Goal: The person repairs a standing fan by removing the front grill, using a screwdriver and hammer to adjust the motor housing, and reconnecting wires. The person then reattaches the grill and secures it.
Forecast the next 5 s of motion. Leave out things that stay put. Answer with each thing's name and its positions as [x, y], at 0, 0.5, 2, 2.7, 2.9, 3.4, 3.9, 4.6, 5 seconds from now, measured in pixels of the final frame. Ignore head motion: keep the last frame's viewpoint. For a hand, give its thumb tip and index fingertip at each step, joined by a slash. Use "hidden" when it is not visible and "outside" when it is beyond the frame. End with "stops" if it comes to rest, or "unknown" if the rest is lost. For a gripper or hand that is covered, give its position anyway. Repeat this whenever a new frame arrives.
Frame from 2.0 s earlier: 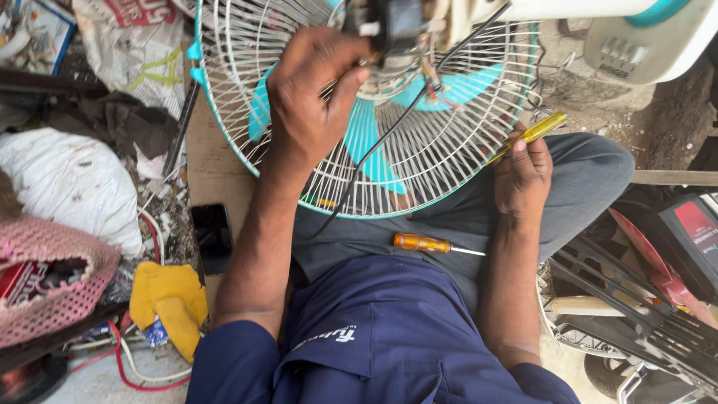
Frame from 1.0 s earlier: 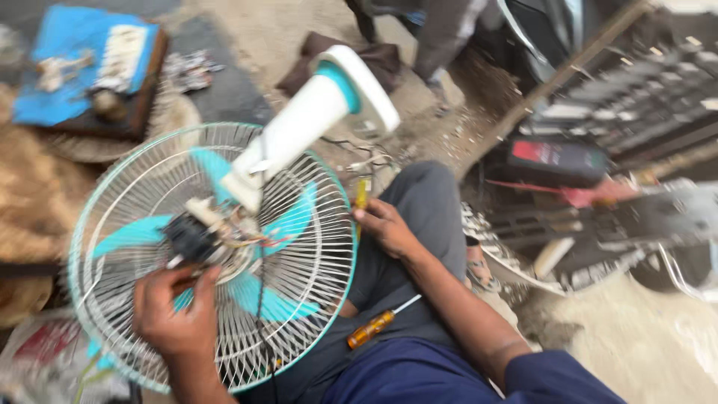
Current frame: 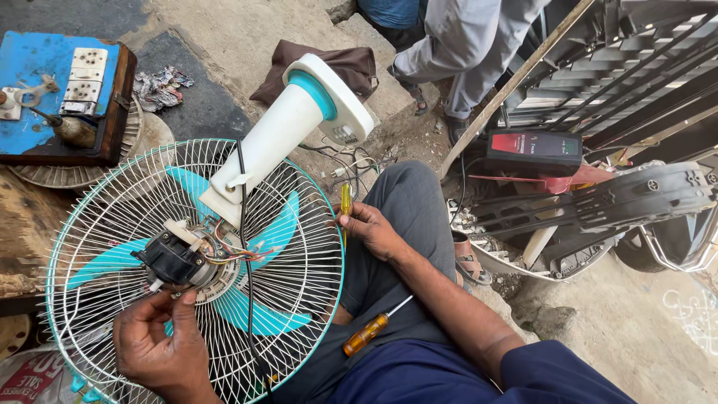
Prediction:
yellow tester screwdriver: [346, 210] [348, 207] [397, 154] [395, 151] [397, 152] [399, 155] [399, 155] [391, 154] [392, 155]
left hand: [191, 292]/[172, 297] [197, 290]/[178, 296] [228, 279]/[212, 283] [219, 282]/[205, 282] [220, 283]/[202, 286] [214, 291]/[197, 301] [219, 288]/[199, 297] [212, 288]/[196, 292] [207, 290]/[194, 295]
right hand: [336, 212]/[325, 205] [337, 210]/[325, 203] [389, 150]/[380, 147] [384, 152]/[375, 147] [386, 153]/[378, 148] [392, 159]/[385, 156] [391, 158]/[385, 156] [380, 156]/[372, 150] [380, 158]/[371, 152]

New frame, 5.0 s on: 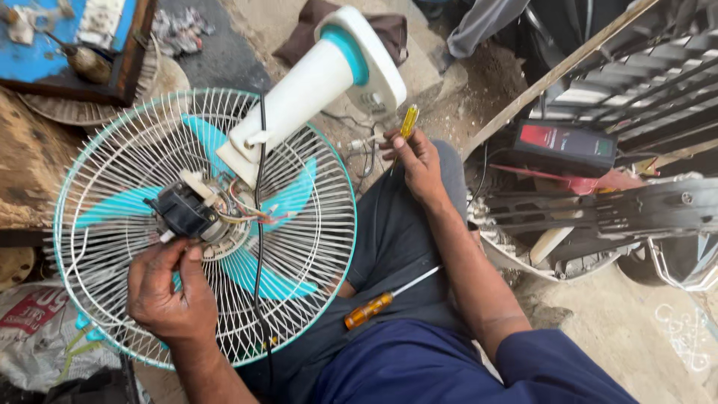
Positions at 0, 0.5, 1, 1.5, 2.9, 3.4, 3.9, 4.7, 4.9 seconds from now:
yellow tester screwdriver: [405, 131] [406, 131] [406, 132] [405, 132] [425, 128] [407, 131] [404, 130] [408, 130] [410, 128]
right hand: [392, 132]/[383, 125] [393, 135]/[384, 128] [395, 135]/[386, 129] [394, 134]/[386, 129] [415, 126]/[412, 110] [398, 130]/[388, 127] stops

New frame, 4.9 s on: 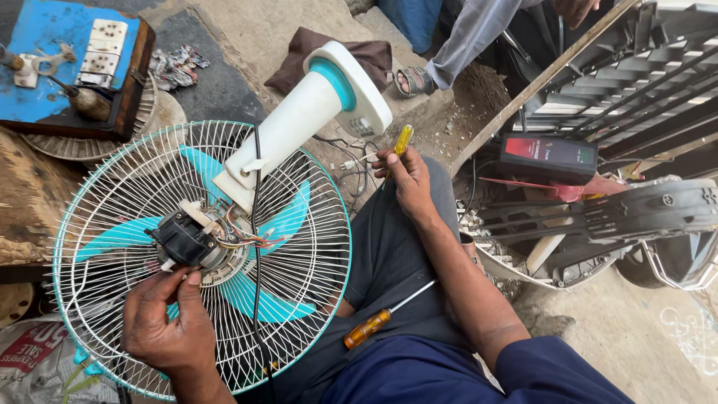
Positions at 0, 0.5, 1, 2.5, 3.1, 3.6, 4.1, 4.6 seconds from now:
yellow tester screwdriver: [399, 148] [399, 151] [401, 150] [404, 151] [396, 185] [327, 247] [327, 246] [343, 239]
small metal screw: hidden [185, 276] [182, 278] [187, 283] [113, 315] [51, 343] [77, 336] [101, 330]
left hand: [197, 269]/[181, 273] [197, 273]/[180, 274] [195, 276]/[177, 278] [204, 274]/[185, 283] [181, 288]/[161, 298] [84, 315]/[57, 326] [71, 319]/[48, 323] [114, 326]/[98, 323]
right hand: [387, 147]/[378, 144] [388, 149]/[378, 145] [389, 149]/[379, 145] [398, 153]/[390, 149] [381, 198]/[377, 194] [326, 257]/[330, 256] [327, 255]/[324, 250] [338, 242]/[335, 241]

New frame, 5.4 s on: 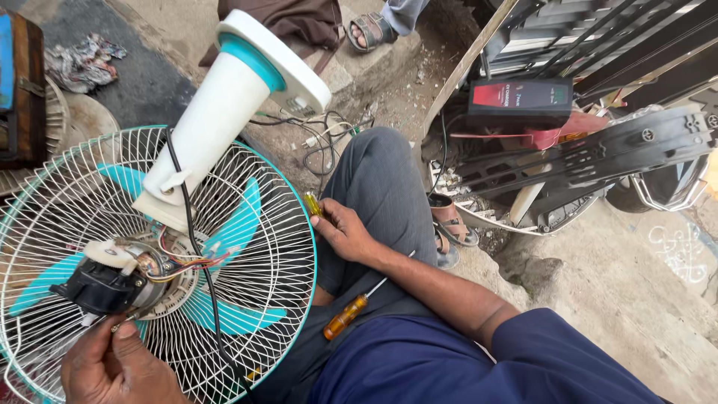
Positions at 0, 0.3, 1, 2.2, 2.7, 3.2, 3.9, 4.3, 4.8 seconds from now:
yellow tester screwdriver: [315, 209] [315, 205] [314, 203] [326, 187] [337, 171] [300, 169] [296, 286] [301, 392] [268, 387]
small metal screw: [116, 328] [124, 315] [106, 327] hidden hidden hidden hidden hidden hidden
left hand: [125, 324]/[119, 327] [129, 309]/[127, 311] [113, 295]/[108, 300] unknown
right hand: [309, 217]/[308, 216] [309, 213]/[308, 213] [307, 209]/[304, 211] [312, 191]/[313, 177] [332, 177]/[338, 159] [298, 175]/[302, 149] [294, 291]/[288, 270] [320, 384]/[298, 377] [383, 299]/[357, 286]

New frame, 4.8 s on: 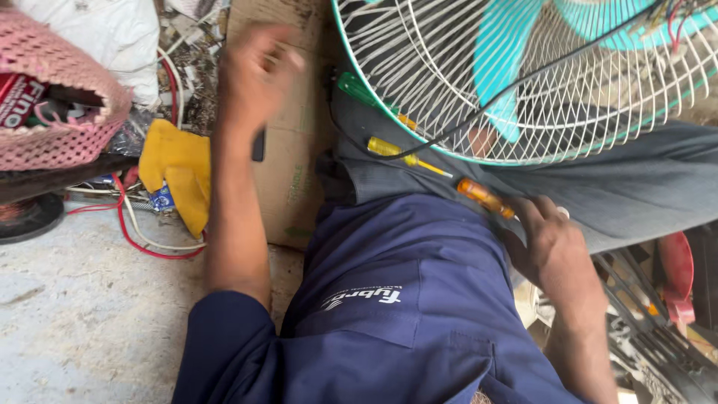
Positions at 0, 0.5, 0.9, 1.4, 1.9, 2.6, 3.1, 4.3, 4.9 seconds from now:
orange-handled screwdriver: [499, 206] [474, 202] [584, 235] [675, 17] outside [462, 66] [472, 53] [476, 45] [506, 26]
metal claw hammer: hidden hidden outside outside [241, 7] [243, 56] [256, 60] [253, 73] [158, 236]
left hand: [299, 49]/[294, 26] outside outside [225, 21]/[227, 6] [250, 37]/[245, 14] [259, 96]/[256, 56] [266, 97]/[265, 58] [262, 114]/[255, 68] [153, 229]/[179, 179]
right hand: [503, 233]/[509, 200] [489, 225]/[493, 205] [559, 239]/[578, 225] outside [638, 18]/outside [406, 6]/[483, 29] outside/[493, 4] outside/[494, 12] outside/[527, 1]

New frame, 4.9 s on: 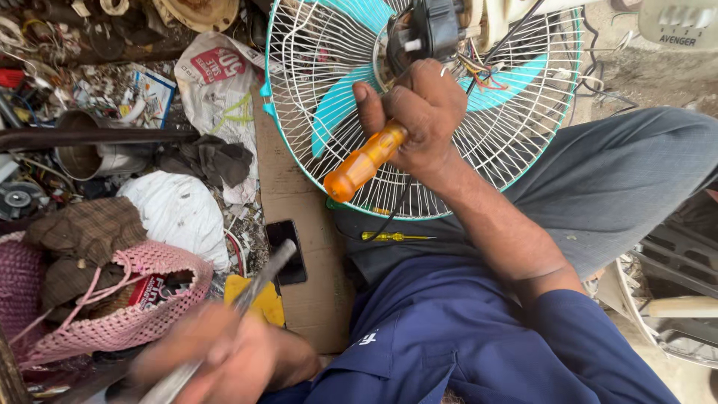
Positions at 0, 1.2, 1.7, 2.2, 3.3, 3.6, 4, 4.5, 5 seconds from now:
orange-handled screwdriver: [388, 139] [378, 164] [381, 156] [380, 149] [377, 170] [376, 169] [378, 166] [383, 163] [409, 142]
metal claw hammer: [219, 337] [234, 242] [249, 242] [247, 240] [233, 228] [234, 230] [241, 231] [251, 239] [222, 333]
left hand: [220, 338]/[231, 303] [261, 252]/[241, 220] [275, 253]/[263, 227] [272, 252]/[257, 224] [257, 239]/[251, 221] [260, 243]/[250, 221] [262, 240]/[248, 213] [275, 249]/[263, 223] [191, 386]/[192, 348]
right hand: [358, 88]/[397, 121] [350, 110]/[386, 138] [354, 99]/[390, 130] [357, 88]/[393, 120] [354, 119]/[394, 147] [349, 121]/[391, 147] [350, 114]/[388, 141] [356, 110]/[393, 140] [376, 88]/[418, 121]

